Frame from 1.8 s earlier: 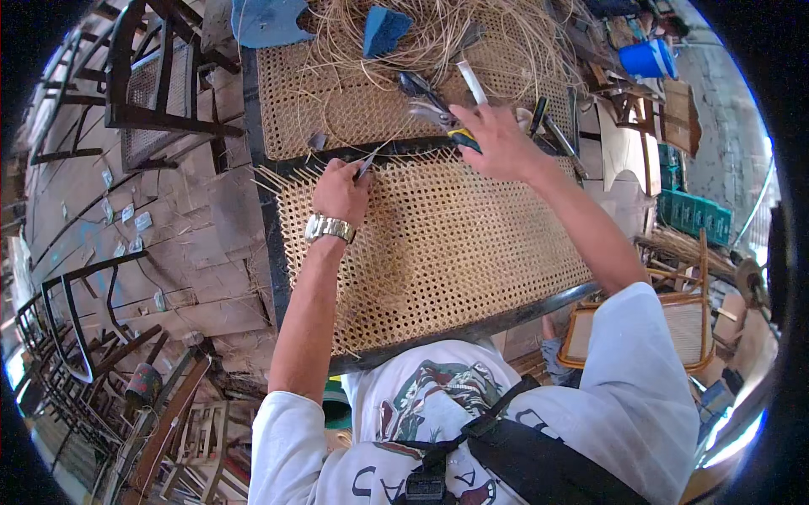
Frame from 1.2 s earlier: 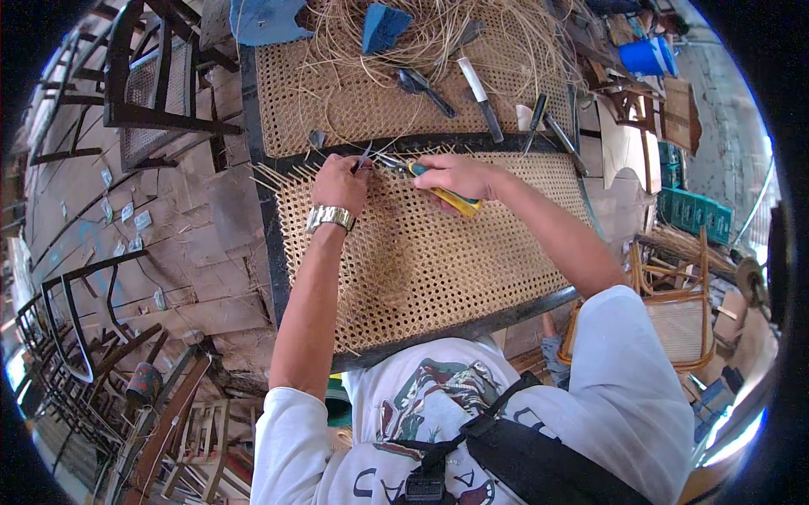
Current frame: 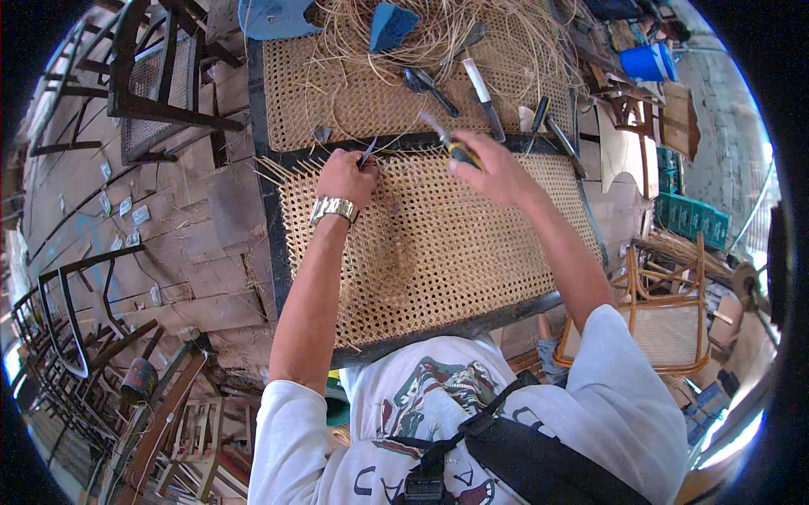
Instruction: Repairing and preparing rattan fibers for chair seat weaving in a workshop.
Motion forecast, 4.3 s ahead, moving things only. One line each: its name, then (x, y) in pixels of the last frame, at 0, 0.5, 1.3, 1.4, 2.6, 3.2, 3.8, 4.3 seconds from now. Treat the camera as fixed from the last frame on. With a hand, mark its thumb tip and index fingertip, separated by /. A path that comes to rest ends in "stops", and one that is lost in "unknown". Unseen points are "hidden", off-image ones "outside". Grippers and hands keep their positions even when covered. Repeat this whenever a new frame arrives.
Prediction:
yellow and green handled pliers: (455, 145) (479, 134) stops
left hand: (371, 167)/(366, 159) (363, 168)/(361, 164) (374, 162)/(362, 161) (377, 162)/(365, 161) (364, 156)/(358, 154) (349, 151)/(336, 154) (288, 187)/(269, 200) (288, 186)/(272, 200)
right hand: (451, 176)/(449, 151) (399, 173)/(383, 149) (411, 163)/(410, 137) (411, 163)/(410, 138) (378, 166)/(379, 162) (382, 163)/(387, 157) (384, 156)/(386, 155) (389, 162)/(382, 154)

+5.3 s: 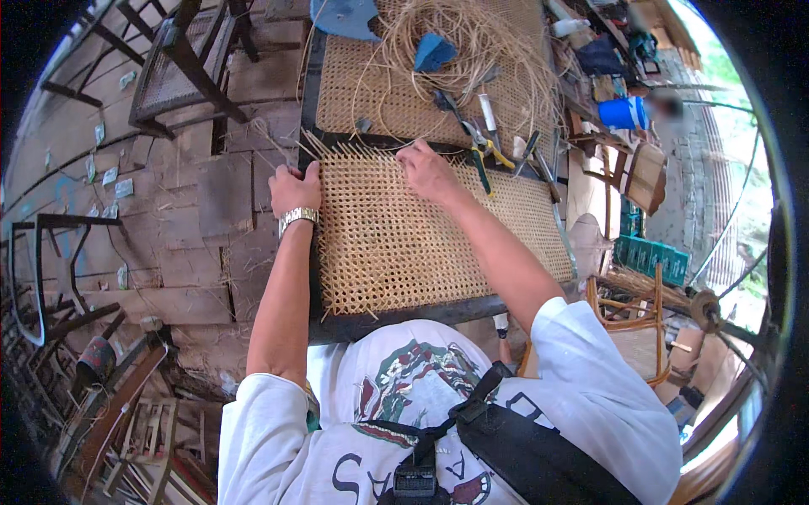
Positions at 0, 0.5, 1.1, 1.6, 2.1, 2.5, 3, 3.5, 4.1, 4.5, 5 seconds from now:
yellow and green handled pliers: (483, 151) (483, 151) (483, 151) (481, 157) (480, 184) stops
small metal knife: hidden (409, 182) (400, 182) (392, 255) (379, 273) (382, 273) (387, 270) (389, 257) (355, 289) (348, 296) (348, 302)
small dark blue plastic piece: (432, 52) (432, 52) (432, 52) (432, 52) (432, 52) (432, 52) (432, 52) (432, 52) (432, 52) (428, 56) (519, 105)
left hand: (316, 165)/(295, 176) (404, 185)/(399, 169) (399, 190)/(395, 169) (401, 256)/(390, 248) (388, 262)/(370, 260) (387, 264)/(375, 262) (393, 260)/(381, 260) (392, 259)/(382, 256) (358, 284)/(347, 281) (352, 282)/(340, 288) (351, 285)/(339, 291)
right hand: (408, 165)/(401, 156) (503, 263)/(504, 254) (492, 145)/(499, 135) (479, 177)/(487, 153) (519, 133)/(522, 120) (525, 79)/(518, 80) (521, 81)/(523, 81) (647, 80)/(641, 76) (502, 231)/(505, 217) (433, 60)/(434, 36) (527, 111)/(520, 92)

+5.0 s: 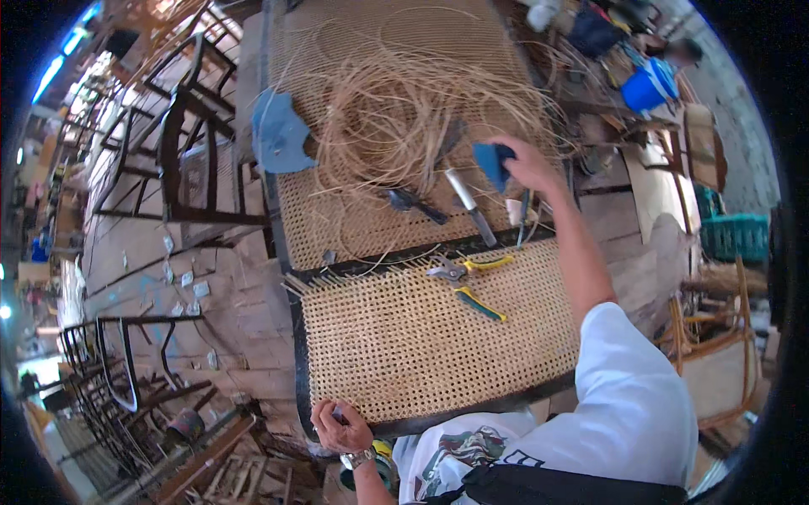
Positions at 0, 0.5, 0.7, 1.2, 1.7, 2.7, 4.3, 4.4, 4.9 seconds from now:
small metal knife: (338, 414) (339, 414) (336, 413) (328, 288) (361, 241) (345, 267) (366, 265) stops
bundle of rattan strands: (402, 120) (395, 108) (399, 109) (406, 145) (399, 149) (397, 169) stops
left hand: (338, 402)/(331, 405) (338, 402)/(334, 405) (335, 400)/(333, 404) (355, 273)/(353, 273) (388, 228)/(382, 222) (375, 261)/(372, 260) (393, 256)/(396, 254) (395, 258)/(396, 255) (392, 259)/(389, 251)
right hand: (508, 163)/(493, 142) (332, 173)/(359, 140) (338, 164)/(352, 158) (389, 207)/(383, 209) (403, 218)/(392, 216) (405, 235)/(394, 241) (412, 235)/(403, 228) (414, 236)/(404, 231) (410, 235)/(401, 237)

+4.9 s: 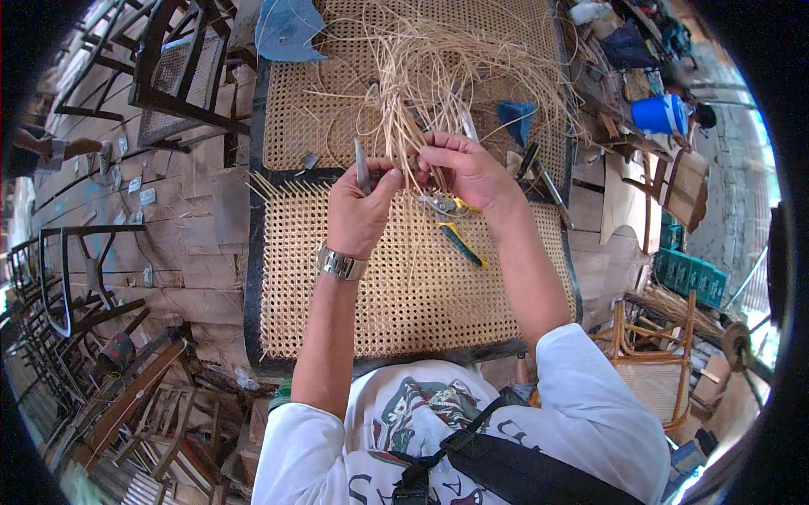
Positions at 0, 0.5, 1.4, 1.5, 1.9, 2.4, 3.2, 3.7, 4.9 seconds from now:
small metal knife: (362, 169) (365, 186) (350, 189) (341, 183) (349, 175) (345, 148) (357, 161) (369, 161) (370, 182)
left hand: (395, 170)/(392, 162) (389, 191)/(386, 188) (372, 182)/(380, 203) (365, 171)/(380, 187) (384, 167)/(383, 160) (381, 148)/(376, 143) (396, 158)/(394, 153) (402, 162)/(407, 160) (420, 192)/(405, 181)
right hand: (425, 149)/(413, 149) (409, 158)/(406, 159) (411, 152)/(409, 158) (416, 150)/(412, 155) (417, 153)/(408, 154) (423, 156)/(407, 151) (425, 148)/(413, 146) (426, 145)/(417, 141) (407, 160)/(398, 159)

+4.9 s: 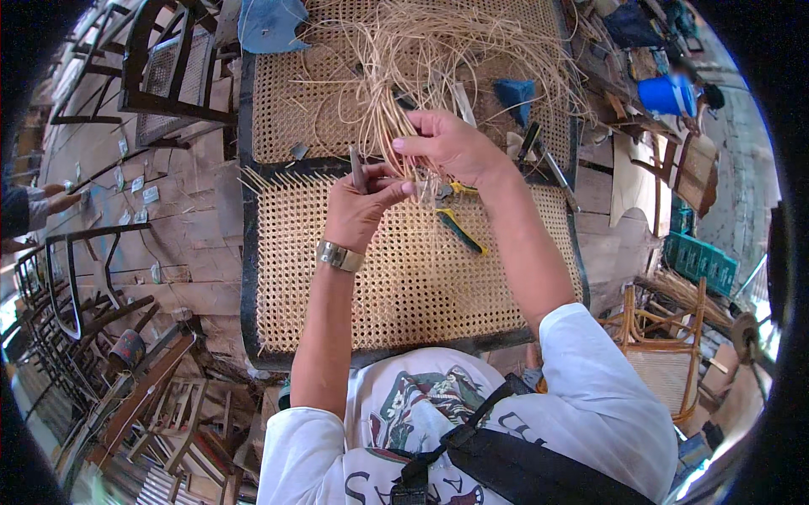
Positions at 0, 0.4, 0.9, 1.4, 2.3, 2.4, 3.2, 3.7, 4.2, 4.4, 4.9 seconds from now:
small metal knife: (358, 170) (351, 173) (360, 179) (368, 181) (268, 447) (303, 471) (316, 396) (262, 395) (267, 400) (268, 395) (346, 413)
bundle of rattan strands: (410, 69) (410, 69) (415, 68) (419, 68) (441, 56) (440, 54) (483, 191) (483, 191) (483, 191) (483, 191) hidden
single long rattan strand: hidden (413, 199) (405, 194) (413, 199) (355, 294) (366, 281) (332, 380) (355, 387) (412, 381) (422, 378) (377, 397)
left hand: (410, 179)/(395, 168) (398, 185)/(392, 177) (396, 181)/(397, 185) (403, 189)/(409, 186) (275, 439)/(280, 450) (308, 473)/(307, 480) (322, 405)/(321, 399) (269, 396)/(271, 393) (287, 399)/(280, 399) (286, 397)/(277, 393) (359, 414)/(366, 408)
right hand: (394, 146)/(386, 145) (403, 140)/(391, 139) (403, 135)/(389, 128) (405, 133)/(395, 130) (390, 22)/(386, 31) (383, 7)/(369, 16) (337, 404)/(324, 374) (460, 373)/(466, 371) (590, 328)/(596, 330) (614, 325)/(620, 327) (409, 402)/(405, 395)

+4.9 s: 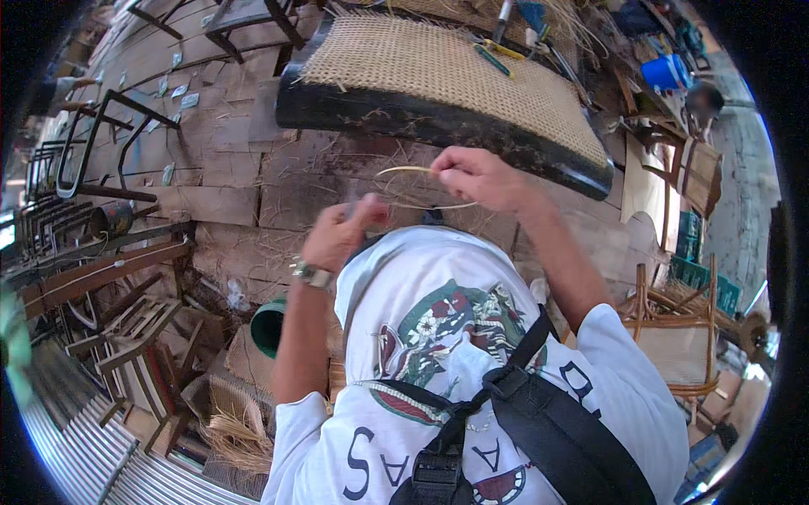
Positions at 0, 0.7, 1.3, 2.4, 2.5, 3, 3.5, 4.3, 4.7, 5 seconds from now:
small metal knife: (353, 206) (256, 212) (378, 211) (251, 210) (252, 212) (266, 212) (223, 214) (284, 209) (303, 201) (330, 181)
single long rattan strand: (402, 168) (374, 195) (406, 194) (343, 198) (340, 200) (349, 204) (362, 162) (426, 205) (442, 208) (359, 189)
left hand: (372, 201)/(378, 211) (283, 196)/(293, 195) (387, 211)/(385, 197) (272, 193)/(280, 190) (273, 196)/(280, 191) (281, 192)/(285, 185) (238, 202)/(245, 206) (306, 210)/(301, 216) (311, 221)/(315, 218) (357, 194)/(360, 197)
right hand: (442, 176)/(435, 175) (467, 199)/(468, 199) (423, 191)/(424, 195) (404, 206)/(404, 207) (402, 206)/(401, 210) (419, 217)/(413, 216) (471, 192)/(469, 195) (551, 207)/(553, 209) (534, 197)/(541, 183) (371, 201)/(371, 179)

